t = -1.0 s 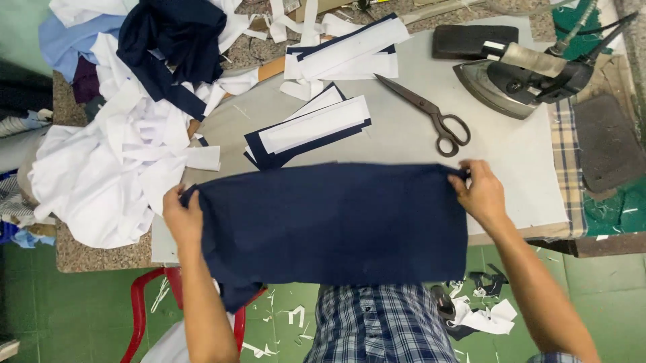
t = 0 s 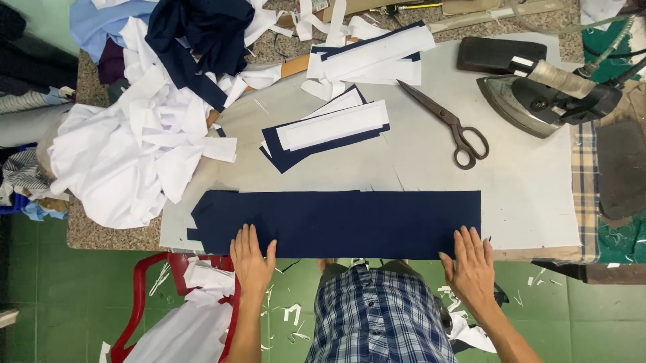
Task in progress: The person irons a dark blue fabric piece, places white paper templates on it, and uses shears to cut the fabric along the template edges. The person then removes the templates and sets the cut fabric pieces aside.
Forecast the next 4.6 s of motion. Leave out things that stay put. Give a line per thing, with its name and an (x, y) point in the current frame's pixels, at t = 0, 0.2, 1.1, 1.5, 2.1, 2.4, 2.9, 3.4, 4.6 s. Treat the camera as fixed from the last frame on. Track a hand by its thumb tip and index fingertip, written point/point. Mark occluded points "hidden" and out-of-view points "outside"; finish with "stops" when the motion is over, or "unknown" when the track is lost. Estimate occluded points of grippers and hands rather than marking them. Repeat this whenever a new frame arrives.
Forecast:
white rectangular template with navy edging: (378, 52) (378, 52) (378, 52) (378, 52) (378, 52) (378, 53) (391, 144) (404, 247) (422, 207)
left hand: (273, 241)/(251, 226) (266, 220)/(244, 207) (312, 225)/(302, 205) (358, 251)/(304, 216) (311, 206)/(293, 188) (310, 206)/(290, 190) (318, 214)/(297, 192) (360, 256)/(360, 245) (373, 212)/(362, 226)
right hand: (441, 255)/(456, 232) (431, 241)/(445, 220) (438, 153)/(451, 131) (379, 112)/(381, 97) (354, 78)/(336, 59) (349, 67)/(332, 49) (424, 133)/(443, 130) (443, 242)/(444, 238) (475, 211)/(482, 217)

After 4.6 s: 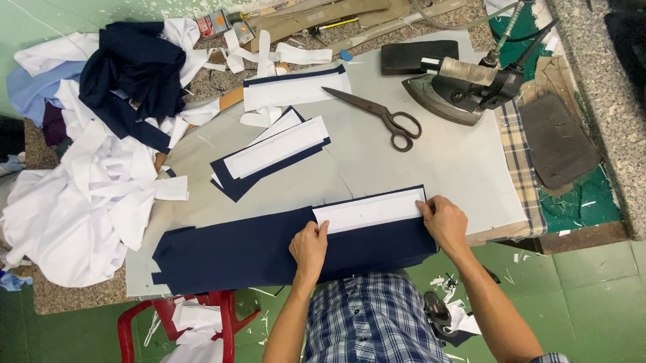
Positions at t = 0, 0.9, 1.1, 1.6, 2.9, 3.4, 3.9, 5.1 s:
white rectangular template with navy edging: (296, 89) (296, 89) (292, 89) (266, 89) (256, 236) (261, 236) (259, 237) (251, 236)
left hand: (325, 223)/(318, 239) (296, 262)/(261, 269) (303, 277)/(268, 287) (284, 267)/(255, 264) (190, 263)/(180, 260) (139, 234)/(141, 236) (244, 274)/(229, 255) (243, 270)/(226, 250)
right hand: (420, 204)/(429, 209) (345, 84)/(353, 79) (337, 81)/(347, 82) (305, 74)/(301, 75) (293, 235)/(293, 218) (273, 248)/(276, 231) (272, 248)/(274, 232) (277, 256)/(282, 233)

